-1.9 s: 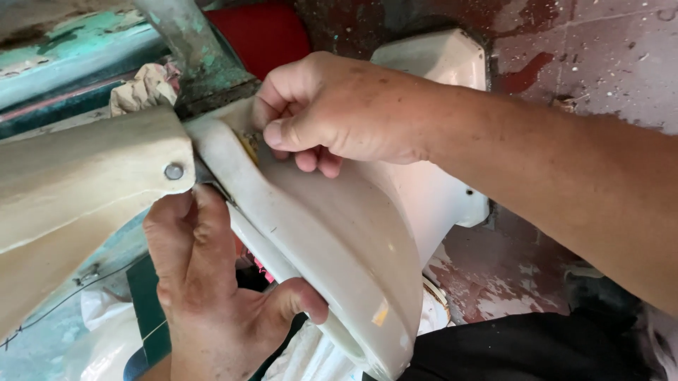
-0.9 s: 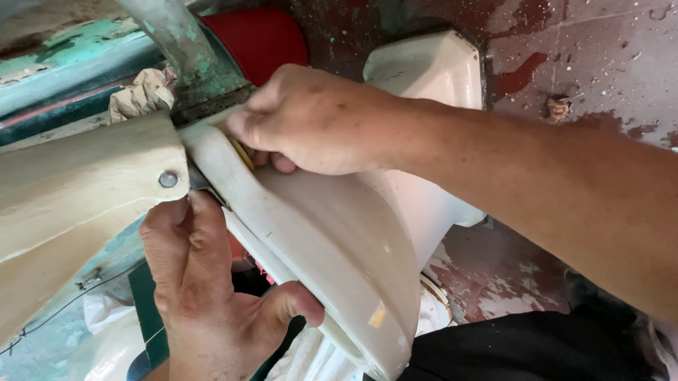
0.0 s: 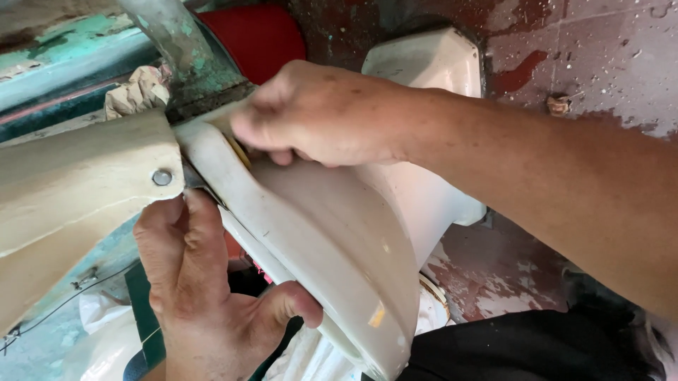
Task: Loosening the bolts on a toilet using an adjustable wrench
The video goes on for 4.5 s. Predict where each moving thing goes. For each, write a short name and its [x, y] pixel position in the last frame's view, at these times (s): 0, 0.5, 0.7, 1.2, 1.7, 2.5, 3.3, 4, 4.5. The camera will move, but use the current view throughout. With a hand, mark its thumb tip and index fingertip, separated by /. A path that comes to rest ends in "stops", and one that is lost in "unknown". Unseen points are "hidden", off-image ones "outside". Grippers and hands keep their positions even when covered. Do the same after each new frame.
right hand: [230, 127]/[254, 163] [245, 147]/[257, 163] [233, 129]/[274, 164] [244, 147]/[257, 158] [225, 124]/[264, 165] [239, 134]/[275, 165] [232, 126]/[269, 162] [224, 121]/[270, 166] [231, 134]/[271, 155]

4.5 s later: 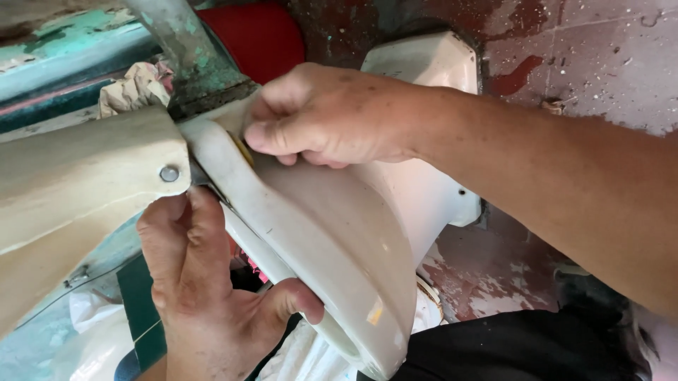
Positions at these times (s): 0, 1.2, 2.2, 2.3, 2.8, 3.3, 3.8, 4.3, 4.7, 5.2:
yellow plastic nut: [243, 148] [241, 150] [233, 146] [235, 147] [234, 139] [235, 136] [244, 144] stops
left hand: [325, 304]/[201, 186] [321, 304]/[192, 185] [321, 298]/[189, 189] [318, 297]/[191, 184] [322, 285]/[193, 187] [327, 293]/[198, 184] [330, 283]/[198, 180] [326, 298]/[194, 180] [324, 301]/[187, 190] [323, 301]/[188, 192]
right hand: [240, 132]/[278, 153] [243, 143]/[250, 154] [249, 164]/[214, 142] [249, 167]/[212, 136] [241, 160]/[221, 145] [242, 154]/[219, 138] [358, 173]/[346, 162] [258, 234]/[289, 157] [238, 234]/[281, 165] [245, 228]/[288, 180]

